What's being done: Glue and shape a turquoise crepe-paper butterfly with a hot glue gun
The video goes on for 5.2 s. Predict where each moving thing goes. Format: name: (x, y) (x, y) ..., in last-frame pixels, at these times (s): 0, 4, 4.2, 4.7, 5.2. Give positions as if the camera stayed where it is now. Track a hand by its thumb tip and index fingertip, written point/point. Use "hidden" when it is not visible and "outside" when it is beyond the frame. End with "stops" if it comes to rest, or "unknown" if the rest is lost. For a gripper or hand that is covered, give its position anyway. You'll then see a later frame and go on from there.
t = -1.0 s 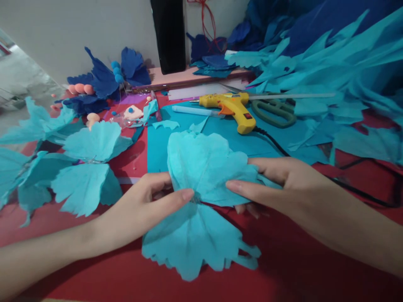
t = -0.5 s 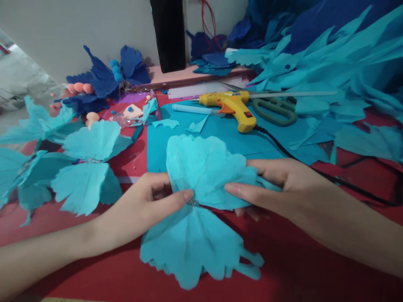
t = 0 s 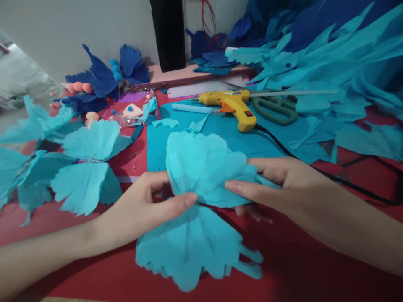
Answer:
turquoise crepe-paper butterfly: (196, 202) (225, 186) (221, 184) (222, 183) (215, 169)
left hand: (200, 196)/(201, 205) (197, 223)/(203, 176) (196, 226)/(204, 179) (198, 230)/(203, 180) (181, 200)/(187, 210)

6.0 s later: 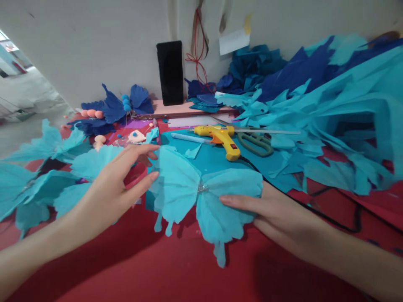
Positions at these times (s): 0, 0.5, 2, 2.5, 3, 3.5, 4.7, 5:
turquoise crepe-paper butterfly: (201, 188) (188, 207) (199, 199) (196, 197) (195, 199) (195, 200) (200, 191) (197, 191)
left hand: (154, 170)/(160, 151) (158, 171)/(154, 173) (194, 181)/(190, 154) (193, 179)/(187, 155) (195, 183)/(188, 157) (195, 180)/(191, 159) (178, 169)/(171, 154) (183, 178)/(175, 150)
right hand: (216, 200)/(222, 204) (213, 215)/(206, 211) (198, 204)/(219, 211) (194, 203)/(219, 211) (196, 207)/(216, 216) (195, 207)/(213, 216) (198, 201)/(204, 207) (196, 196)/(213, 210)

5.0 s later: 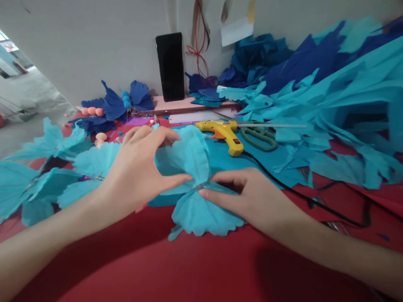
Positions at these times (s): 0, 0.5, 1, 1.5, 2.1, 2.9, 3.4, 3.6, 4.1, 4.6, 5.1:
turquoise crepe-paper butterfly: (200, 186) (200, 185) (202, 182) (199, 186) (202, 171) (197, 184) (197, 185) (198, 182) (198, 183) (201, 175) (201, 181)
left hand: (184, 173)/(176, 145) (187, 174)/(179, 135) (190, 177)/(179, 128) (190, 173)/(178, 128) (183, 165)/(171, 137) (189, 171)/(176, 133) (187, 174)/(177, 127) (190, 173)/(174, 123) (191, 176)/(177, 122) (189, 164)/(180, 133) (189, 170)/(182, 172)
right hand: (199, 191)/(216, 205) (198, 189)/(213, 204) (200, 188)/(216, 203) (196, 189)/(208, 201) (198, 181)/(201, 180) (188, 200)/(189, 189) (187, 203)/(190, 191) (189, 205)/(196, 190) (192, 190)/(208, 200) (199, 182)/(209, 191) (200, 186)/(208, 202)

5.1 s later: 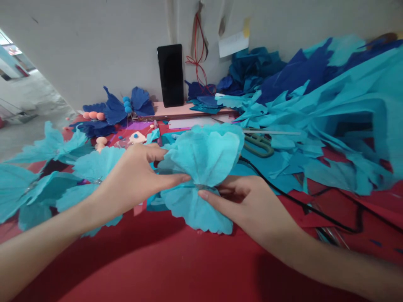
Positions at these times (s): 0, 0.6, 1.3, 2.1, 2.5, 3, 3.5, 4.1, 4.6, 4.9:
turquoise crepe-paper butterfly: (200, 186) (198, 189) (199, 188) (198, 200) (198, 202) (196, 208) (196, 215) (197, 217) (196, 218) (196, 215)
left hand: (188, 176)/(182, 177) (192, 177)/(180, 185) (191, 174)/(177, 181) (195, 181)/(186, 180) (202, 183)/(188, 179) (200, 190)/(191, 160) (193, 193)/(186, 185) (196, 196)/(199, 191) (187, 182)/(199, 176) (178, 150)/(194, 151)
right hand: (199, 192)/(207, 207) (195, 193)/(197, 204) (196, 196)/(201, 206) (193, 205)/(193, 213) (194, 208)/(193, 220) (194, 211)/(208, 228) (195, 219)/(199, 232) (195, 221)/(200, 238) (194, 222)/(202, 241) (194, 219)/(200, 238)

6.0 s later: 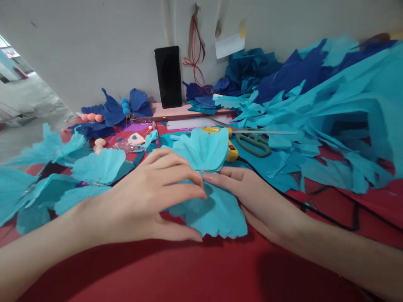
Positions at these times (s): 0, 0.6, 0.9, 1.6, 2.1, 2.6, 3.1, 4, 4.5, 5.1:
turquoise crepe-paper butterfly: (203, 173) (207, 166) (209, 164) (207, 167) (210, 165) (215, 161) (209, 164) (207, 177) (212, 162) (211, 166)
left hand: (202, 236)/(205, 201) (178, 164)/(181, 166) (174, 161)/(175, 165) (181, 175)/(179, 176) (176, 163)/(173, 165) (177, 156)/(178, 165) (175, 164)/(171, 159) (183, 178)/(173, 183) (168, 181)/(187, 191) (176, 182)/(189, 192)
right hand: (198, 173)/(201, 183) (202, 174)/(200, 168) (204, 174)/(203, 166) (205, 172)/(203, 167) (206, 169)/(205, 160) (210, 166)/(216, 172) (207, 168)/(217, 173) (200, 181)/(208, 178) (209, 165)/(214, 171) (208, 170)/(213, 174)

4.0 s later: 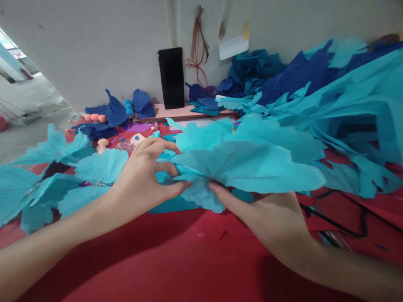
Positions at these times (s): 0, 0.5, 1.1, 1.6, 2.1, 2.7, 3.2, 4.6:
turquoise crepe-paper butterfly: (211, 179) (216, 163) (215, 168) (215, 170) (214, 171) (213, 171) (210, 177) (214, 173)
left hand: (186, 179)/(175, 185) (172, 182)/(190, 193) (180, 183)/(193, 194) (182, 191)/(192, 207) (197, 204)/(199, 208) (191, 188)/(208, 192) (195, 202)/(208, 201) (196, 211)/(210, 203)
right hand: (204, 183)/(212, 180) (213, 167)/(218, 173) (212, 172)/(216, 176) (212, 180)/(217, 179) (212, 174)/(214, 179) (210, 179)/(210, 174) (206, 183)/(212, 185) (209, 178)/(219, 182)

